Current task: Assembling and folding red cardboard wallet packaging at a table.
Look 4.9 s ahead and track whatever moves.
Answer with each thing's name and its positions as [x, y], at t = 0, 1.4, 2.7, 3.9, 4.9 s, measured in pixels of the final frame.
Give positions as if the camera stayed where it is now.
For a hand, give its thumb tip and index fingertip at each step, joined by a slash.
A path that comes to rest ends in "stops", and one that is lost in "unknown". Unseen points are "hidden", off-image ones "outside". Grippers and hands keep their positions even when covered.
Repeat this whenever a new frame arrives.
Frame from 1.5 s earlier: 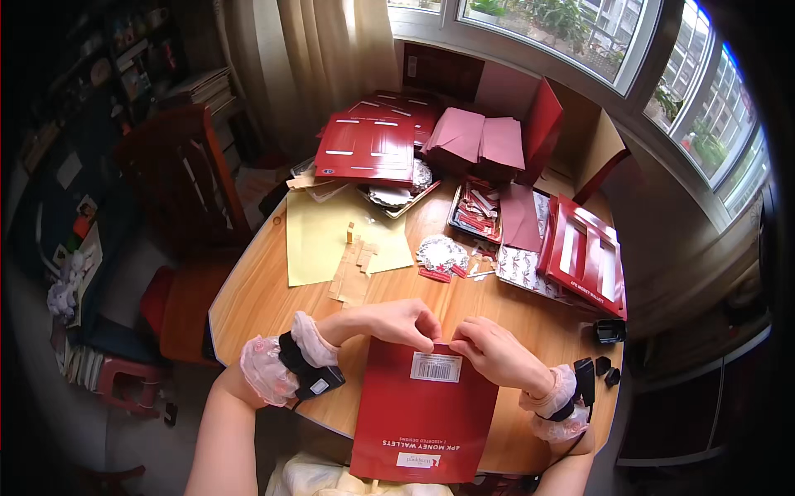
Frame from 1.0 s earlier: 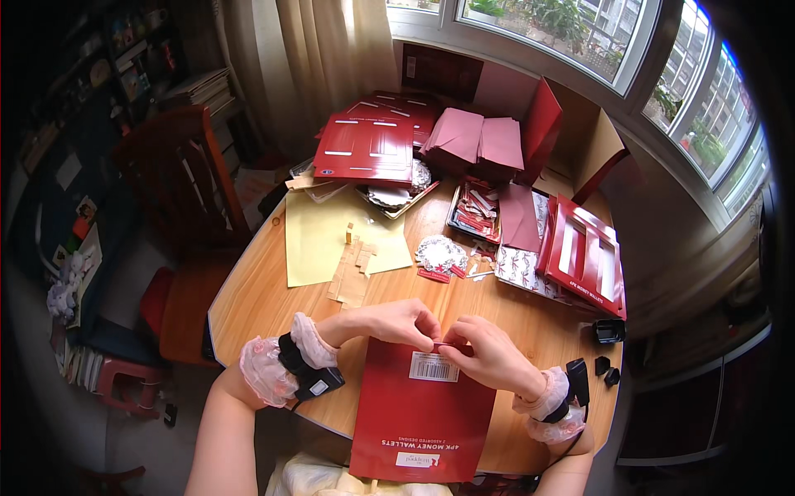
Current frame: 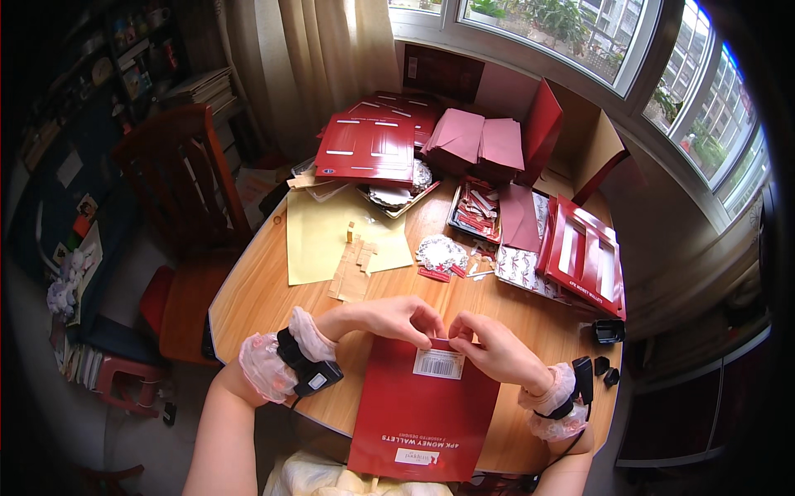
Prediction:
red cardboard money wallet package: [424, 407] [423, 405] [424, 404] [446, 360] [450, 298]
left hand: [428, 350]/[434, 349] [436, 339]/[436, 341] [436, 337]/[436, 340] [419, 278]/[433, 274] [420, 249]/[436, 259]
right hand: [454, 344]/[456, 339] [446, 341]/[453, 341] [463, 338]/[464, 338] [510, 334]/[509, 285] [499, 327]/[490, 327]

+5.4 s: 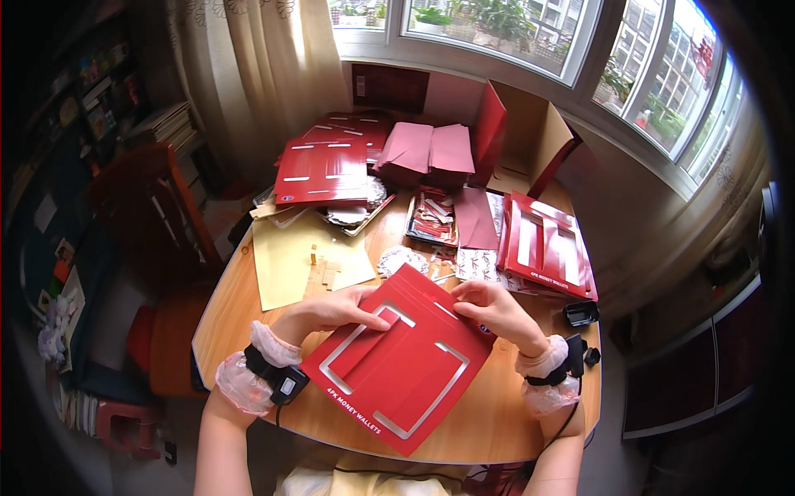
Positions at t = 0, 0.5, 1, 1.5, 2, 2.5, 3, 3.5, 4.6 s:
red cardboard money wallet package: [400, 360] [408, 368] [409, 370] [410, 375] [413, 375] [420, 360] [418, 361] [407, 374] [442, 351]
left hand: [389, 328]/[403, 309] [402, 339]/[416, 314] [402, 347]/[418, 323] [406, 342]/[420, 326] [405, 337]/[422, 320] [404, 328]/[421, 308] [402, 329]/[421, 311] [401, 341]/[418, 328] [391, 277]/[392, 264]
right hand: [454, 305]/[450, 301] [460, 324]/[455, 314] [464, 328]/[464, 313] [463, 336]/[460, 320] [461, 327]/[455, 308] [468, 303]/[463, 295] [472, 305]/[463, 295] [481, 274]/[473, 256] [486, 314]/[483, 293]

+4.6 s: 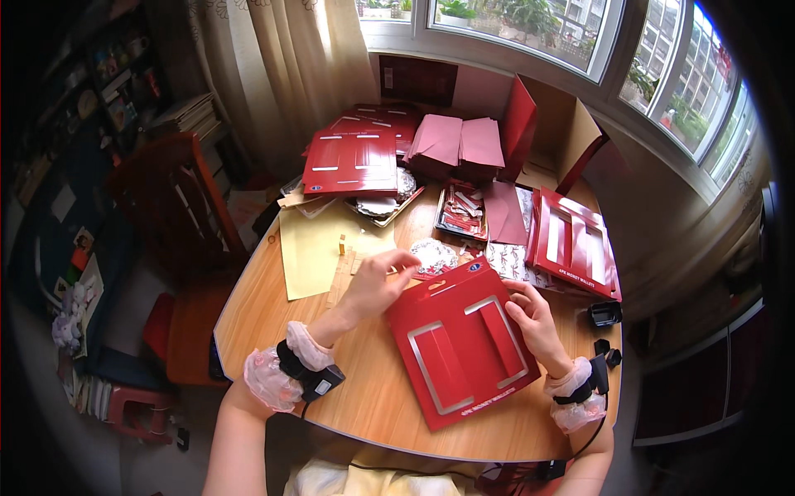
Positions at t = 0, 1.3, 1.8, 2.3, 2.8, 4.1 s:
left hand: [410, 267]/[410, 253] [423, 311]/[434, 307] [421, 308]/[433, 308] [429, 314]/[440, 319] [425, 306]/[437, 315] [427, 314]/[441, 322]
right hand: [506, 306]/[503, 284] [539, 298]/[542, 287] [469, 349]/[474, 329] [458, 361]/[469, 318] [467, 365]/[477, 315] [459, 365]/[471, 333]

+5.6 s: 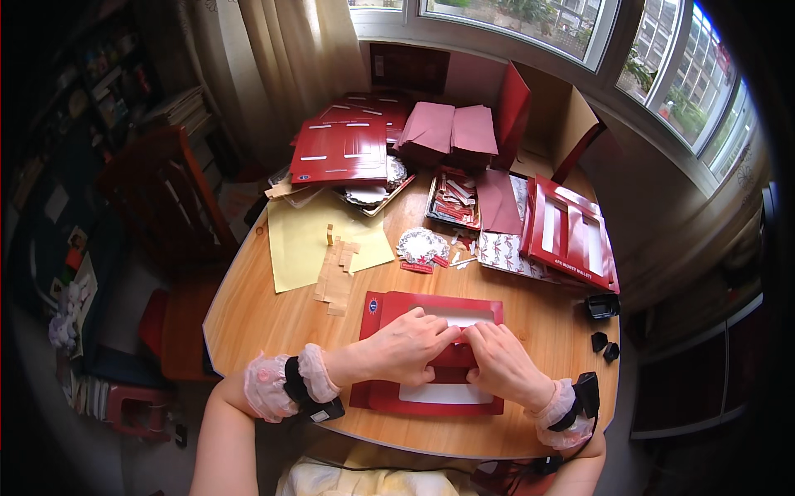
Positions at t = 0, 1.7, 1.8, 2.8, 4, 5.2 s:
left hand: [431, 366]/[450, 337] [416, 376]/[425, 359] [416, 376]/[425, 359] [423, 381]/[423, 360] [418, 377]/[436, 344] [416, 376]/[436, 342]
right hand: [474, 368]/[468, 340] [461, 380]/[458, 363] [459, 379]/[459, 364] [457, 381]/[468, 367] [430, 410]/[419, 358] [425, 424]/[419, 357]

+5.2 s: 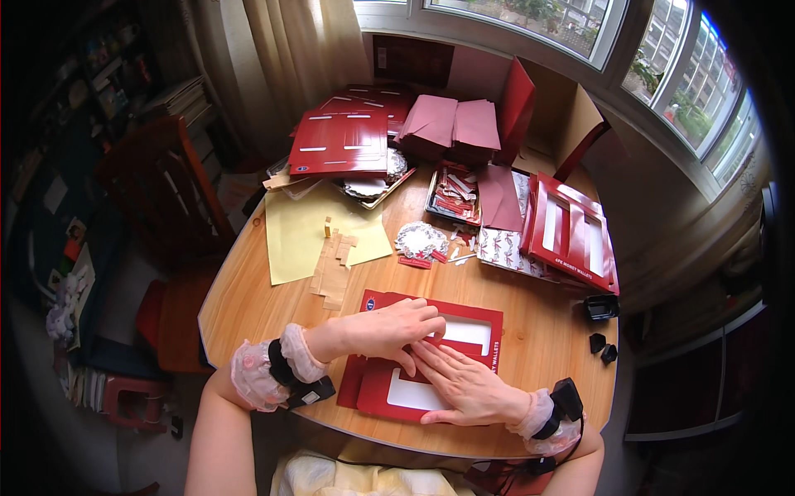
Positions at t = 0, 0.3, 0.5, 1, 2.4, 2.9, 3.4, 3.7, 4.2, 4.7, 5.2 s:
red cardboard money wallet package: [426, 358] [426, 358] [428, 360] [427, 361] [429, 360] [454, 348] [477, 323] [476, 322] [455, 324] [453, 329] [453, 331]
left hand: [412, 372]/[432, 338] [405, 368]/[431, 333] [405, 369]/[434, 333] [405, 366]/[433, 330] [408, 365]/[431, 326] [410, 261]/[403, 249] [430, 291]/[422, 264] [431, 295]/[424, 265] [411, 289]/[409, 268] [404, 292]/[405, 271] [401, 295]/[404, 274]
right hand: [419, 421]/[415, 353] [429, 421]/[419, 354] [438, 426]/[429, 358] [465, 434]/[457, 365] [450, 385]/[452, 354] [462, 371]/[480, 344] [477, 347]/[502, 332] [472, 344]/[499, 330] [470, 341]/[494, 326] [513, 305]/[525, 288] [517, 305]/[518, 293]

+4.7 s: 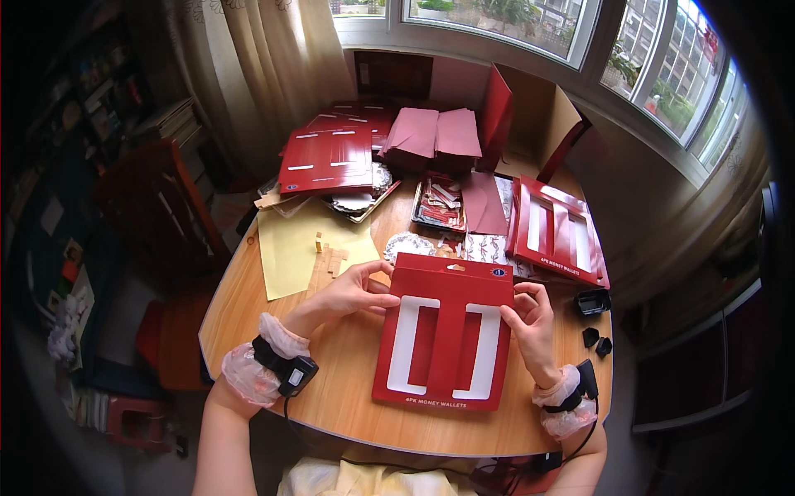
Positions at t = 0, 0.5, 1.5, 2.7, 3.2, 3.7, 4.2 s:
red cardboard money wallet package: [445, 334] [445, 335] [437, 353] [428, 369] [425, 379] [434, 383] [440, 371]
left hand: [395, 300]/[395, 281] [391, 303]/[394, 284] [417, 323]/[415, 289] [419, 337]/[429, 305] [416, 345]/[423, 319] [430, 354]/[436, 321] [424, 337]/[423, 304]
right hand: [501, 306]/[512, 289] [505, 306]/[506, 294] [501, 311]/[497, 317] [474, 345]/[477, 313] [475, 351]/[474, 324] [467, 360]/[460, 329] [474, 352]/[472, 318]

